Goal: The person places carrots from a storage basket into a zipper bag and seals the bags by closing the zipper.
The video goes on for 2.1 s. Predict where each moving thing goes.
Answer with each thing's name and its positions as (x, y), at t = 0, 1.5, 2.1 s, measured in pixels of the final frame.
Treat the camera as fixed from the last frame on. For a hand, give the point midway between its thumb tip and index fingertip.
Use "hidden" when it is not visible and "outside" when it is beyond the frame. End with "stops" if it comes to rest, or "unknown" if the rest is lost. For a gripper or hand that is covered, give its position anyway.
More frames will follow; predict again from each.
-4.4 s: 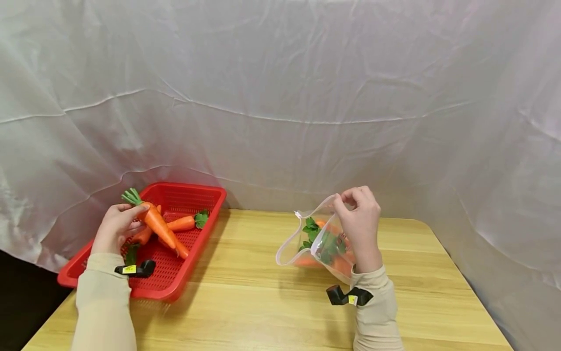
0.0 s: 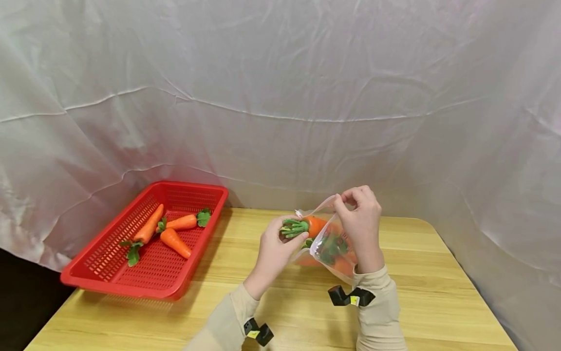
orange carrot with short green stalks: (322, 229) (335, 251) (335, 251)
left hand: (307, 227) (284, 213) (255, 204)

